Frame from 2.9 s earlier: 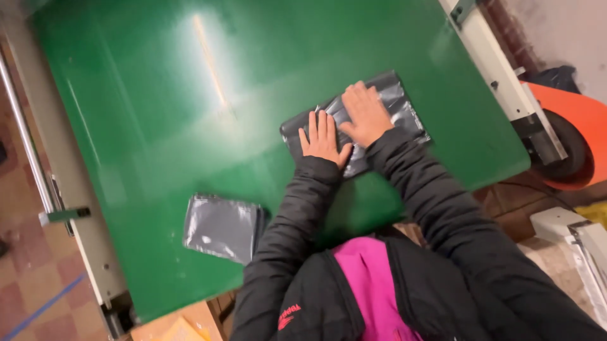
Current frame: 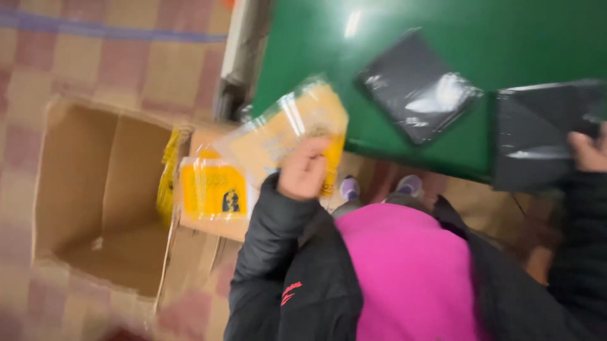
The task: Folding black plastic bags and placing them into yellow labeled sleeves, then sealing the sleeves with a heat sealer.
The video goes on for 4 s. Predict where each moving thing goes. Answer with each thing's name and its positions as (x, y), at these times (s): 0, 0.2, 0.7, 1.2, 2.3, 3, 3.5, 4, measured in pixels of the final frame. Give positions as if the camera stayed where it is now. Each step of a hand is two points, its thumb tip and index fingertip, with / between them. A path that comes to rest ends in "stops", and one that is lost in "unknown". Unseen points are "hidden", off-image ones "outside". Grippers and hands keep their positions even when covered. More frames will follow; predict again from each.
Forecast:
folded black plastic bag: (548, 134) (575, 163) outside outside outside (542, 147) (541, 183) hidden
folded black plastic bag: (418, 87) (418, 87) (418, 87) (418, 87) (418, 87) (418, 87) (418, 87) (404, 84)
yellow labeled sleeve: (285, 137) (531, 110) (581, 64) (563, 58) (590, 53) (587, 50) (590, 120) outside
yellow labeled sleeve: (285, 137) outside outside outside outside stops
left hand: (321, 161)/(330, 149) (499, 145)/(524, 138) (534, 5)/outside (550, 113)/(543, 105) (568, 114)/(561, 109) (500, 111)/(489, 100) (499, 162)/(494, 155) (409, 41)/(399, 10)
right hand: (574, 141)/(582, 140) outside outside outside outside outside (604, 189)/(598, 196) outside

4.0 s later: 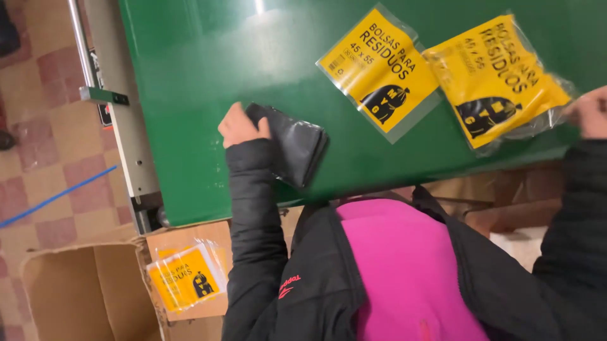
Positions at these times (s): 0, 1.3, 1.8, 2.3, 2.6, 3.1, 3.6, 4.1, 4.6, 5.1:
folded black plastic bag: (287, 145) (452, 181) (432, 164) (390, 160) (388, 163) hidden hidden hidden hidden hidden
yellow labeled sleeve: (495, 83) (533, 87) (533, 87) (533, 87) (533, 87) (533, 87) (533, 87) (532, 80) outside outside
yellow labeled sleeve: (381, 72) (394, 69) (389, 66) (400, 68) (397, 79) (460, 50) (490, 87) (493, 86) outside (546, 304)
left hand: (266, 119)/(243, 103) (397, 128)/(394, 114) (405, 111)/(402, 109) (360, 120)/(353, 112) (354, 132)/(349, 128) (380, 73)/(376, 60) (517, 91)/(515, 68) (531, 116)/(530, 54) (578, 149)/outside (567, 285)/(587, 281)
right hand: (583, 103)/(577, 109) (487, 188)/(484, 168) (461, 171)/(464, 156) (430, 127)/(443, 120) (433, 130)/(431, 137) (546, 29)/(537, 43) (550, 105)/(547, 107) (539, 118)/(549, 111) outside outside

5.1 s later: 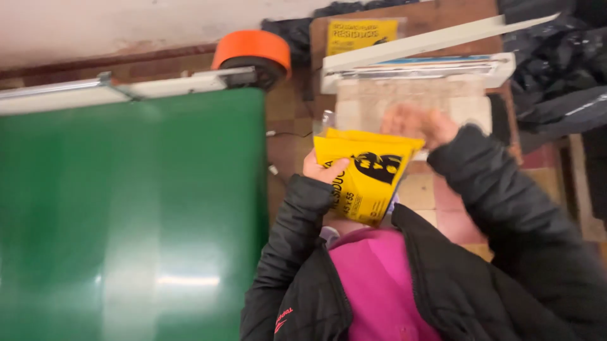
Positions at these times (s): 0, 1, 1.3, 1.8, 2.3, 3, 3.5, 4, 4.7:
yellow labeled sleeve: (379, 144) (447, 122) (440, 119) (447, 106) stops
yellow labeled sleeve: (362, 178) (375, 134) (370, 125) (377, 112) (380, 107) stops
white heat sealer arm with black handle: (436, 41) (436, 41) (436, 41) (436, 41) (436, 51) (418, 67) (416, 70) stops
left hand: (348, 160)/(346, 146) (353, 101)/(345, 108) (347, 89)/(341, 96) (360, 79)/(348, 79) (438, 104)/(426, 77) (410, 96)/(401, 78) (412, 103)/(393, 79) (410, 117)/(385, 94) (403, 126)/(378, 104)
right hand: (435, 111)/(391, 115) (475, 95)/(474, 93) (468, 89)/(468, 86) (475, 73)/(482, 68) (455, 36)/(474, 26) (446, 55)/(461, 53) stops

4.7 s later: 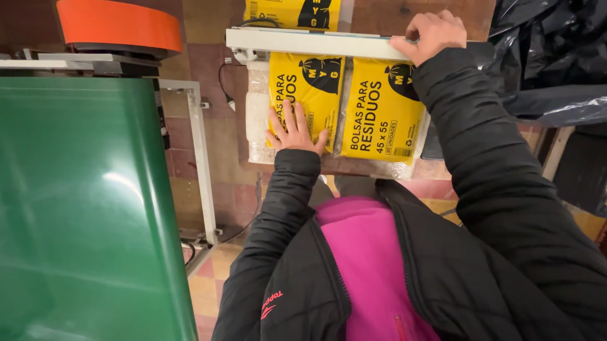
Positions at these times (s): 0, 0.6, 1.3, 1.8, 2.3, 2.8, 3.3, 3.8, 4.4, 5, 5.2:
yellow labeled sleeve: (384, 110) (384, 110) (384, 110) (392, 103) (321, 136) (274, 148) (245, 325) outside outside hidden hidden
yellow labeled sleeve: (304, 102) (304, 102) (306, 104) (313, 99) (251, 135) (183, 319) outside outside outside hidden hidden
left hand: (325, 131)/(296, 103) (325, 132)/(296, 104) (312, 105)/(270, 84) (307, 99)/(282, 89) (242, 135)/(226, 128) (198, 338)/(180, 340) outside outside outside outside outside
right hand: (397, 42)/(415, 40) (397, 42)/(415, 40) (392, 43)/(412, 44) (427, 86)/(430, 87) (340, 132)/(339, 121) (279, 156)/(262, 141) outside outside outside outside outside/(192, 338)

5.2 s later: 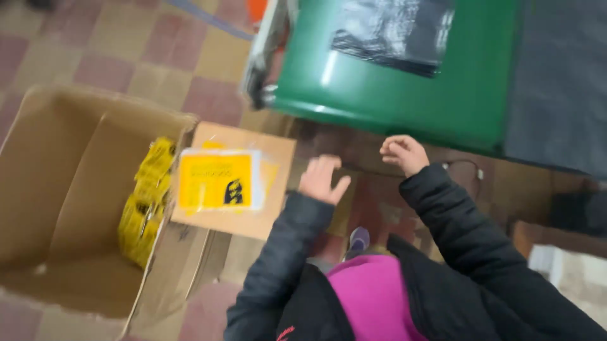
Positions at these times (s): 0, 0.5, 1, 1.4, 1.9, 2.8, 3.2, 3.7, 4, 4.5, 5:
black plastic bag: (396, 28) (396, 28) outside (429, 39) (408, 57) (425, 47) (424, 54) (435, 76) (434, 81) (426, 64) (426, 64)
black plastic bag: (561, 85) (561, 85) (561, 85) (561, 85) (561, 85) (561, 85) (561, 85) (561, 85) (561, 85) (561, 85) (584, 82)
left hand: (347, 178)/(338, 164) (399, 79)/(391, 46) (376, 70)/(374, 55) (407, 47)/(403, 42) (371, 39)/(365, 38) (381, 19)/(380, 7) (398, 79)/(397, 40) (400, 93)/(404, 95) (402, 69)/(392, 66) (491, 149)/(533, 126) (550, 87)/(547, 82)
right hand: (391, 142)/(387, 138) (454, 82)/(447, 85) (428, 65)/(430, 76) (522, 55)/(510, 82) outside (447, 64)/(458, 43) (433, 56)/(457, 29) (400, 126)/(397, 110) (446, 115)/(436, 108) (490, 181)/(496, 166) outside

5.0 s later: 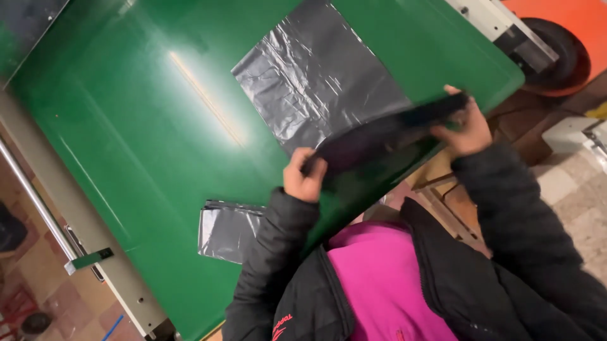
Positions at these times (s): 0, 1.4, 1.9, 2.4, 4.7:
black plastic bag: (346, 104) (339, 123) (335, 118) (338, 125) (332, 155)
left hand: (322, 161)/(317, 157) (275, 138)/(272, 141) (333, 111)/(314, 90) (328, 185)/(324, 183) outside
right hand: (432, 127)/(454, 87) (386, 103)/(371, 99) (310, 117)/(302, 94) (348, 171)/(332, 135) (338, 145)/(353, 141)

